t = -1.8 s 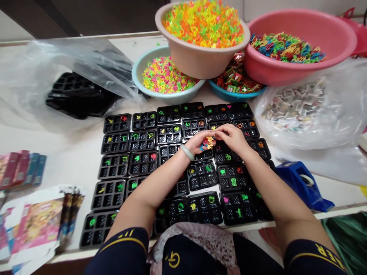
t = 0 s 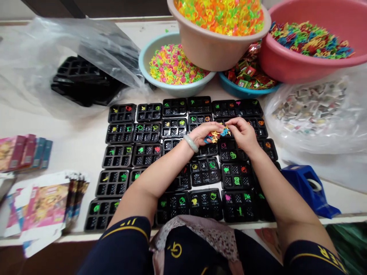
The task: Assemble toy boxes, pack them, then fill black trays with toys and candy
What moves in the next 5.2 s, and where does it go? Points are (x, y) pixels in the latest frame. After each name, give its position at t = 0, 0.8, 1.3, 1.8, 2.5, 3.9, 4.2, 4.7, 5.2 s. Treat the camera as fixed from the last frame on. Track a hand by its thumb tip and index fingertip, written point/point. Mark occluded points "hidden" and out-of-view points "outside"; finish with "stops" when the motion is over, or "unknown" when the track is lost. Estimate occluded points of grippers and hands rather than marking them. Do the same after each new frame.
bunch of colorful plastic toys: (213, 137) (214, 139) (206, 130) (217, 132) (206, 136) (193, 124) (187, 126) (185, 132) (182, 136)
small yellow plastic toy: hidden (231, 120) (227, 114) stops
light blue plastic toy: (225, 132) (227, 130) (214, 121) (249, 110) (253, 112) stops
small yellow plastic toy: hidden hidden hidden hidden (214, 124) (205, 124) (205, 109) (203, 111) (203, 111)
pale yellow plastic toy: hidden hidden hidden hidden hidden hidden (197, 115) (197, 124) (199, 126)
left hand: (224, 131)/(224, 129) (225, 131)/(223, 130) (214, 122)/(213, 119) (226, 123)/(226, 120) (212, 119)/(213, 124) (202, 123)/(200, 124) (195, 116)/(192, 117) (193, 124)/(191, 125) (188, 131)/(187, 131)
right hand: (230, 125)/(226, 126) (235, 118)/(233, 115) (227, 109)/(225, 109) (252, 108)/(249, 107) (215, 120)/(216, 122) (203, 123)/(206, 122) (206, 107)/(205, 108) (195, 126)/(195, 125) (197, 133)/(194, 134)

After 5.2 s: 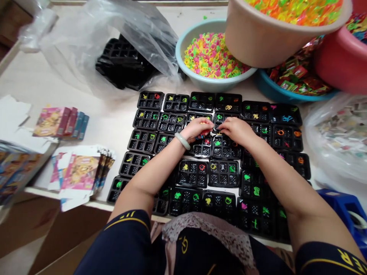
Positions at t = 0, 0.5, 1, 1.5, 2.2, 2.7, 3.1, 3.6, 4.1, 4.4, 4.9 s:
bunch of colorful plastic toys: (206, 131) (204, 132) (205, 148) (213, 172) (203, 196) (190, 205) (182, 206) (173, 206) (172, 206) (174, 195) (173, 185)
thin yellow plastic toy: hidden (219, 134) (227, 151) hidden hidden (228, 157) stops
small red plastic toy: hidden hidden hidden hidden hidden (221, 210) hidden hidden hidden hidden (219, 218)
left hand: (214, 126)/(212, 127) (214, 125)/(210, 126) (217, 137)/(219, 141) (224, 157)/(226, 168) (214, 177)/(222, 191) (197, 186)/(207, 197) (182, 186)/(189, 194) (172, 187)/(177, 195) (171, 186)/(175, 193) (171, 178)/(175, 183) (171, 168)/(176, 174)
right hand: (221, 130)/(218, 131) (220, 130)/(219, 132) (229, 149)/(229, 151) (223, 167)/(222, 166) (222, 192)/(218, 187) (222, 216)/(221, 218) (187, 219)/(193, 213) (189, 220)/(191, 217) (176, 214)/(182, 204) (176, 206)/(184, 193) (190, 184)/(189, 181)

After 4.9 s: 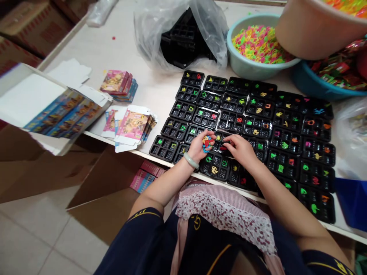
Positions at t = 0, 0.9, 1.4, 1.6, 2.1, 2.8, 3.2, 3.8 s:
bunch of colorful plastic toys: (208, 144) (219, 130) (215, 124) (217, 126) (219, 127) (211, 123) (217, 120) (222, 110)
small red plastic toy: hidden hidden hidden hidden (224, 126) (231, 105) stops
left hand: (208, 130)/(213, 134) (217, 120)/(221, 121) (215, 114)/(219, 115) (219, 113)/(223, 114) (224, 114)/(230, 119) (218, 112)/(219, 115) (228, 104)/(227, 112) (230, 99)/(230, 103)
right hand: (223, 144)/(222, 143) (226, 134)/(224, 127) (234, 121)/(231, 120) (228, 121)/(223, 119) (228, 123)/(226, 126) (235, 103)/(234, 104) (221, 117)/(221, 118) (230, 101)/(231, 104)

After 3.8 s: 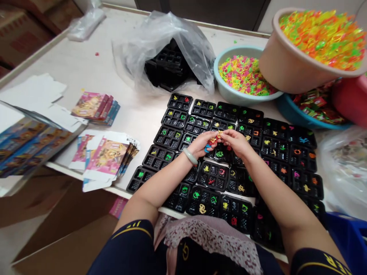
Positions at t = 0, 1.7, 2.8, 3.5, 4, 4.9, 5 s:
bunch of colorful plastic toys: (211, 144) (196, 136) (197, 143) (203, 146) (202, 145) (185, 138) (180, 140)
bright red plastic toy: hidden (202, 128) (203, 135) (213, 140) (214, 141) (201, 118) (211, 109)
left hand: (220, 133)/(219, 138) (201, 129)/(200, 132) (201, 136)/(200, 140) (210, 139)/(208, 143) (209, 139)/(208, 142) (191, 126)/(192, 129) (187, 127)/(188, 128)
right hand: (219, 135)/(221, 136) (247, 90)/(248, 90) (213, 138)/(210, 139) (216, 143)/(213, 143) (215, 142)/(215, 142) (200, 120)/(200, 117) (209, 110)/(209, 108)

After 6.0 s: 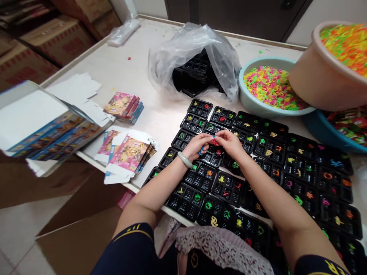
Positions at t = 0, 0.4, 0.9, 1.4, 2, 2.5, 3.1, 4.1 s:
bunch of colorful plastic toys: (204, 149) (205, 145) (200, 155) (194, 167) (176, 184) (185, 188) hidden hidden
bright red plastic toy: (214, 142) (215, 139) hidden hidden (210, 161) stops
small blue plastic toy: hidden hidden hidden hidden hidden (187, 189) (185, 214) hidden
small blue plastic toy: hidden hidden hidden hidden hidden hidden (159, 194) (158, 201)
left hand: (213, 138)/(210, 139) (213, 137)/(208, 137) (211, 155)/(210, 155) (200, 145)/(207, 155) (181, 160)/(189, 169) (179, 173)/(186, 178) (159, 191)/(157, 185) (158, 199)/(158, 193)
right hand: (213, 138)/(216, 137) (216, 133)/(216, 132) (216, 137)/(213, 136) (202, 163)/(199, 162) (199, 182)/(198, 183) (188, 193)/(188, 192) (188, 210)/(186, 213) (159, 202)/(159, 202)

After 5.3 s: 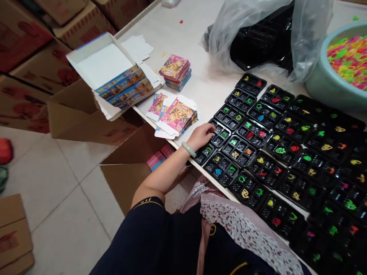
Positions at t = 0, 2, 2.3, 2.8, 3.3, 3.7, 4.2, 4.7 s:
few green and yellow plastic toys: hidden hidden (364, 134) (245, 123) (235, 117) (243, 101) (249, 104) (250, 100)
left hand: (214, 135)/(216, 133) (286, 113)/(265, 117) (327, 139)/(314, 133) (243, 122)/(238, 121) (229, 117)/(229, 114) (224, 113)/(225, 111) (227, 113)/(227, 113) (248, 97)/(248, 97)

